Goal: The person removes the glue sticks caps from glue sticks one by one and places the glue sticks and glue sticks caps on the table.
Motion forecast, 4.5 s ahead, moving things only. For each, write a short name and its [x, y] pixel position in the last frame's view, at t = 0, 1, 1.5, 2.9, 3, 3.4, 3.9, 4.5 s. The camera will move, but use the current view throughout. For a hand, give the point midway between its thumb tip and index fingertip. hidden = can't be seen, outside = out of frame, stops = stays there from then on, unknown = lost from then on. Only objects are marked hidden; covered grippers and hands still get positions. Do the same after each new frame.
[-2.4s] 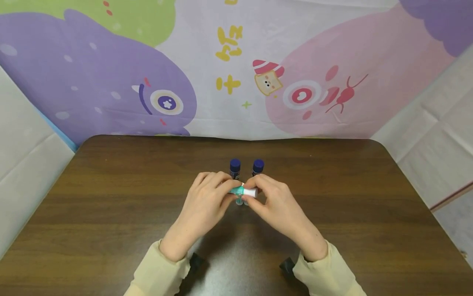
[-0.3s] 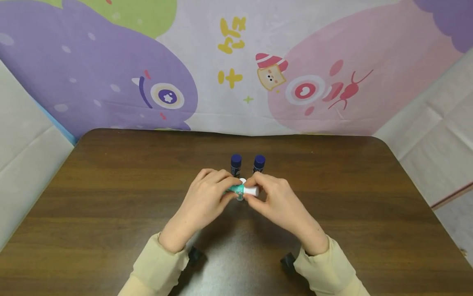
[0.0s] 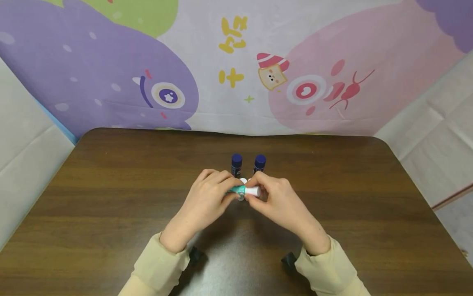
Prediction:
green and white glue stick: [238, 189] [236, 189] [232, 186] [206, 174] [206, 176] [206, 176] [206, 178] [209, 180]
white glue stick cap: [253, 191] [254, 191] [257, 188] [273, 174] [273, 176] [270, 179] [271, 186] [272, 188]
left hand: [239, 191] [237, 190] [232, 184] [207, 171] [207, 172] [207, 174] [205, 175] [207, 178]
right hand: [244, 192] [244, 191] [246, 187] [266, 173] [267, 173] [265, 177] [265, 184] [266, 186]

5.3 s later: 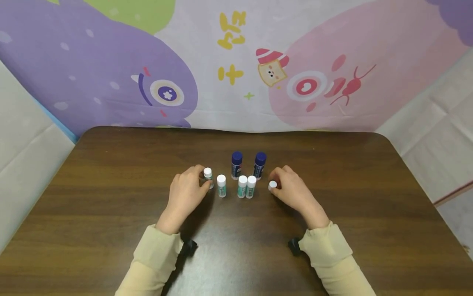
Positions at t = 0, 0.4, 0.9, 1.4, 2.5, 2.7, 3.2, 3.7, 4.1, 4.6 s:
green and white glue stick: [251, 191] [251, 191] [251, 191] [251, 191] [250, 191] [250, 190] [250, 188] [245, 182] [242, 180] [241, 177]
left hand: [207, 176] [206, 170] [206, 166] [218, 165] [238, 177] [238, 177] [241, 179] [246, 181] [245, 180] [241, 179]
right hand: [267, 182] [263, 180] [250, 180] [247, 179] [246, 183] [247, 182] [250, 180] [250, 176] stops

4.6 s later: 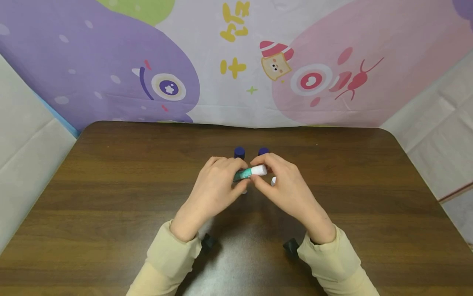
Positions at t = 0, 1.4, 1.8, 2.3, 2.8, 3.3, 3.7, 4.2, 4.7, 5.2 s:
green and white glue stick: [244, 173] [237, 169] [238, 170] [233, 168] [222, 158] [209, 157] [203, 158] [201, 162] [201, 168] [201, 170]
white glue stick cap: [259, 170] [260, 171] [259, 171] [260, 170] [262, 169] [265, 168] [269, 166] [275, 168] [280, 165] [284, 171]
left hand: [244, 175] [237, 170] [239, 170] [231, 168] [222, 159] [208, 157] [202, 159] [200, 162] [198, 168] [198, 170]
right hand: [249, 171] [246, 172] [246, 172] [247, 169] [252, 170] [254, 169] [261, 168] [268, 167] [274, 164] [281, 171]

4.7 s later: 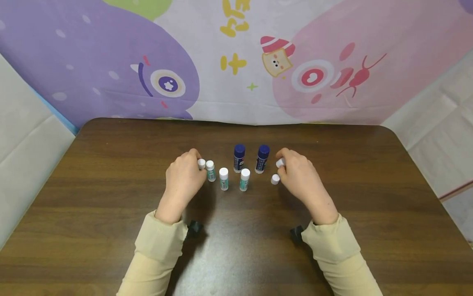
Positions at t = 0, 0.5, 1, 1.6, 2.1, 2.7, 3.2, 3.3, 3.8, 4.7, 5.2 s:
green and white glue stick: [201, 166] [201, 168] [203, 170] [203, 173] stops
white glue stick cap: [280, 163] [284, 169] [286, 178] [285, 181] [285, 184] hidden hidden hidden [289, 183] hidden hidden
green and white glue stick: [244, 184] [244, 184] [244, 184] [244, 184] [244, 184] [244, 184] [244, 184] [244, 184] [247, 189] [240, 176] [241, 174]
left hand: [198, 166] [198, 167] [199, 170] [200, 171] [198, 172] [197, 171] [216, 168] [219, 170] [229, 177] [238, 177] [238, 175]
right hand: [274, 162] [281, 168] [284, 175] [284, 180] [283, 182] [271, 171] [246, 171] [243, 172] stops

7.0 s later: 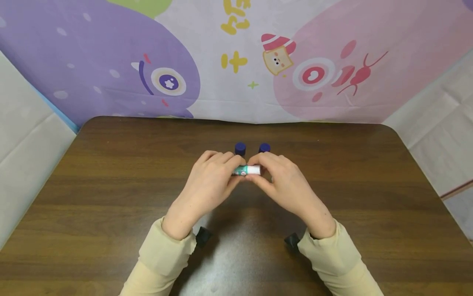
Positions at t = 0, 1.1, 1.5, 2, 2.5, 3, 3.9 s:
green and white glue stick: [240, 170] [237, 167] [235, 165] [232, 165] [227, 161] [216, 157] [194, 153]
white glue stick cap: [253, 170] [258, 168] [257, 169] [255, 171] [260, 169] [275, 167] [286, 167]
left hand: [243, 173] [233, 167] [232, 164] [230, 164] [225, 160] [214, 157] [190, 154]
right hand: [245, 174] [247, 170] [246, 171] [245, 172] [250, 169] [265, 169] [278, 169]

